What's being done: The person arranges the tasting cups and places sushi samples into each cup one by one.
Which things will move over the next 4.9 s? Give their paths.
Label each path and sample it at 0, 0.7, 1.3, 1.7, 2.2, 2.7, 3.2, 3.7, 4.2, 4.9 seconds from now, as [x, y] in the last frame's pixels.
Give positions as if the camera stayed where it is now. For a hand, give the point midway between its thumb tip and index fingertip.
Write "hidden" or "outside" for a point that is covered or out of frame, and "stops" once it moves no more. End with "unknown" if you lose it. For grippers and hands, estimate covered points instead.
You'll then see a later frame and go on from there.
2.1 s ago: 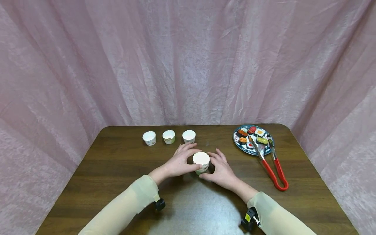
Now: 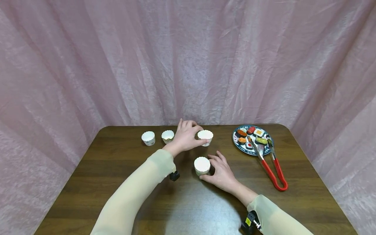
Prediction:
white patterned paper cup: [202, 164] [202, 164] [202, 164] [202, 164] [202, 164] [202, 164] [209, 168] stops
green paper cup: [202, 170] [202, 170] [202, 170] [202, 170] [205, 172] [210, 173] stops
left hand: [204, 135] [207, 137] [208, 134] [206, 129] [200, 130] [198, 154] [205, 165] [209, 167] stops
right hand: [201, 170] [202, 170] [203, 170] [203, 170] [203, 170] [208, 172] stops

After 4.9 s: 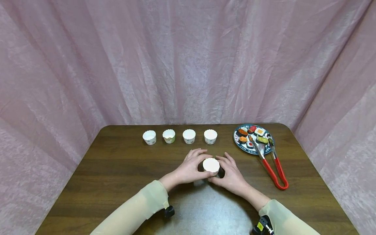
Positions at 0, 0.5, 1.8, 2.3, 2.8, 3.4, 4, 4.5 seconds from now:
white patterned paper cup: [211, 166] [211, 166] [211, 166] [210, 161] [199, 157] [170, 153] [148, 153] [146, 155]
left hand: [210, 164] [210, 164] [210, 166] [209, 161] [198, 157] [170, 152] [148, 152] [145, 153]

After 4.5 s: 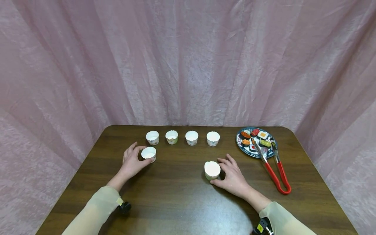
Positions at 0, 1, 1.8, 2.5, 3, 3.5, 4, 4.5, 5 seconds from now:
left hand: [148, 154] [154, 147] [186, 156] [203, 164] stops

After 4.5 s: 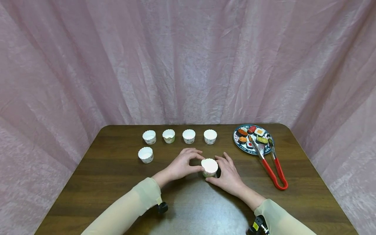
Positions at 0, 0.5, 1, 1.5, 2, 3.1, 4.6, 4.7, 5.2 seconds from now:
pink paper cup: [209, 166] [208, 166] [208, 166] [208, 166] [208, 165] [185, 151] [168, 155] stops
left hand: [202, 164] [202, 164] [201, 163] [201, 162] [204, 165] [182, 150] [165, 155] [164, 155] [165, 151]

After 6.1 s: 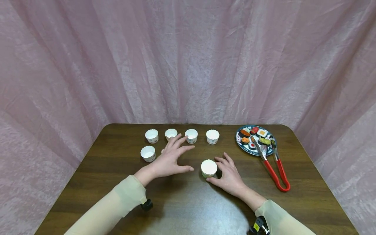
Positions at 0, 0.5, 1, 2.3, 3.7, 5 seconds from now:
white patterned paper cup: [209, 168] [209, 168] [209, 168] [208, 166] [201, 156] [190, 153]
left hand: [192, 157] [202, 165] [205, 167] [205, 166] [199, 156] [188, 151]

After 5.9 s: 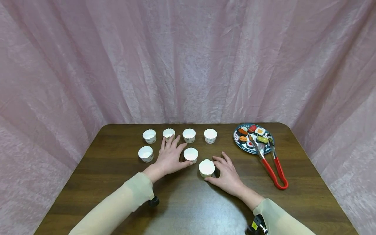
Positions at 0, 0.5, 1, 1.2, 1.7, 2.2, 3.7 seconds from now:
green paper cup: [207, 168] [208, 167] [212, 164] [215, 160] [216, 153] [214, 154] [214, 156]
left hand: [188, 152] [182, 147] [180, 162] [180, 171] unknown
right hand: [206, 171] [206, 170] [211, 166] [213, 163] [215, 156] [213, 156] [216, 159]

